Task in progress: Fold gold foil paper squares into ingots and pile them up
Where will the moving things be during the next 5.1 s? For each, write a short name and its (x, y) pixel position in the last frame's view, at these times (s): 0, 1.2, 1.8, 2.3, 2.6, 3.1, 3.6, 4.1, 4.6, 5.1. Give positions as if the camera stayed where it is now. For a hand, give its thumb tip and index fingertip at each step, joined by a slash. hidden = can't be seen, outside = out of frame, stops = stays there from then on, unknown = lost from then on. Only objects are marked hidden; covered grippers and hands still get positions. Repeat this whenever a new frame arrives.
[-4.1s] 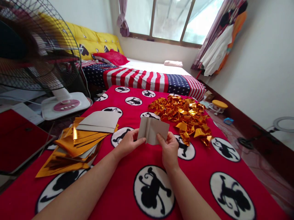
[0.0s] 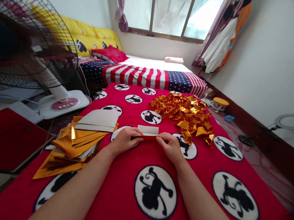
left hand: (143, 139)/(145, 140) (141, 135)/(137, 127) (143, 133)/(138, 133) unknown
right hand: (157, 137)/(156, 142) (156, 135)/(160, 134) (156, 133)/(157, 131) (157, 131)/(156, 133) (158, 132)/(156, 134) (158, 132)/(155, 134) (158, 133)/(155, 136) (157, 136)/(157, 136) (157, 137)/(156, 138) (129, 145)/(141, 125)

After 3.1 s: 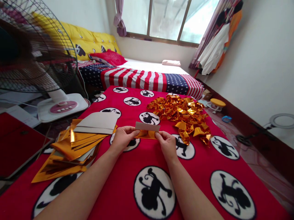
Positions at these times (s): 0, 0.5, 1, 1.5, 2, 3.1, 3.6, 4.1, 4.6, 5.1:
gold foil paper square with grey backing: (147, 131) (146, 132) (146, 135) (147, 136) (149, 136) (141, 134) (138, 134) (147, 136) (149, 136) (145, 136)
left hand: (143, 131)/(140, 131) (140, 132)/(138, 133) (138, 136)/(137, 136) (141, 137)/(145, 138) (141, 139)/(143, 140) (171, 137)/(168, 123) (163, 135)/(159, 122) (145, 133)/(143, 122) (142, 133)/(143, 123) (136, 127)/(137, 116)
right hand: (157, 133)/(154, 135) (156, 134)/(154, 137) (156, 137)/(155, 137) (156, 138)/(155, 139) (128, 146)/(140, 127) (146, 152)/(146, 138) (147, 151)/(150, 136) (147, 151)/(152, 134) (123, 151)/(139, 129) (145, 154)/(152, 135)

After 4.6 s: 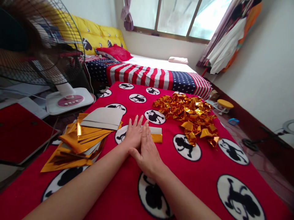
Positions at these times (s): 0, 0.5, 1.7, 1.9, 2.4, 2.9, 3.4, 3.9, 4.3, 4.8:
gold foil paper square with grey backing: (154, 134) (149, 134) (155, 133) (151, 135) (148, 130) (150, 132) (151, 137) (155, 140) stops
left hand: (146, 131)/(148, 121) (141, 125)/(142, 114) (146, 132)/(148, 123) (145, 131)/(145, 122) (143, 125)/(140, 118) (148, 136)/(147, 121) (145, 131)/(146, 120) (157, 150)/(156, 145) (155, 151)/(156, 147) (153, 147)/(156, 149)
right hand: (128, 148)/(145, 127) (150, 153)/(157, 134) (133, 153)/(145, 131) (148, 153)/(156, 135) (164, 142)/(170, 131) (160, 133)/(168, 122) (160, 141)/(159, 133) (165, 140)/(162, 137) (164, 145)/(159, 145) (163, 147)/(159, 146)

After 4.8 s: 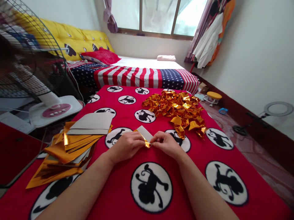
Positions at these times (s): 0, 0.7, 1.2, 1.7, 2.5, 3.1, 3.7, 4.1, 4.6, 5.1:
left hand: (143, 145)/(147, 147) (144, 148)/(146, 150) (143, 149)/(145, 150) (144, 147)/(145, 149) (142, 144)/(141, 147) (143, 144)/(141, 147) (143, 143)/(141, 146) (143, 143)/(141, 146) (142, 143)/(141, 141) (142, 142)/(141, 142)
right hand: (154, 144)/(150, 144) (153, 145)/(151, 145) (151, 147)/(151, 146) (151, 147)/(151, 146) (152, 146)/(151, 147) (151, 148)/(150, 148) (152, 146)/(151, 149) (151, 145)/(151, 149) (149, 146)/(150, 148) (145, 145)/(148, 144)

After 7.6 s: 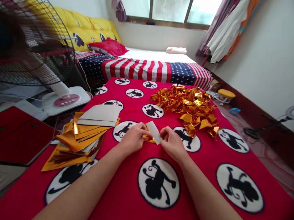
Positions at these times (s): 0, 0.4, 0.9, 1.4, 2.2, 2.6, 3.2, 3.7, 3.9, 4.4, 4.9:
left hand: (146, 137)/(154, 137) (149, 138)/(154, 139) (152, 140)/(154, 141) (151, 142)/(152, 142) (151, 141)/(152, 142) stops
right hand: (163, 141)/(160, 135) (161, 135)/(159, 129) (164, 142)/(158, 137) (159, 142)/(155, 144) (157, 138)/(156, 138) (157, 137)/(156, 138) (157, 137)/(157, 139) (157, 137)/(157, 139) (157, 137)/(157, 139) (157, 142)/(156, 142) (158, 139)/(158, 141)

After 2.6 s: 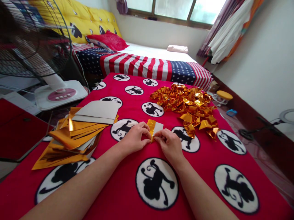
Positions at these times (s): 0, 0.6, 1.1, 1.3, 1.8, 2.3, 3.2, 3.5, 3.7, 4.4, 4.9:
left hand: (150, 140)/(151, 140) (150, 140)/(152, 140) (152, 139)/(152, 140) (152, 139)/(152, 140) (150, 139)/(151, 140) (151, 139)/(152, 138) (153, 137)/(153, 138) stops

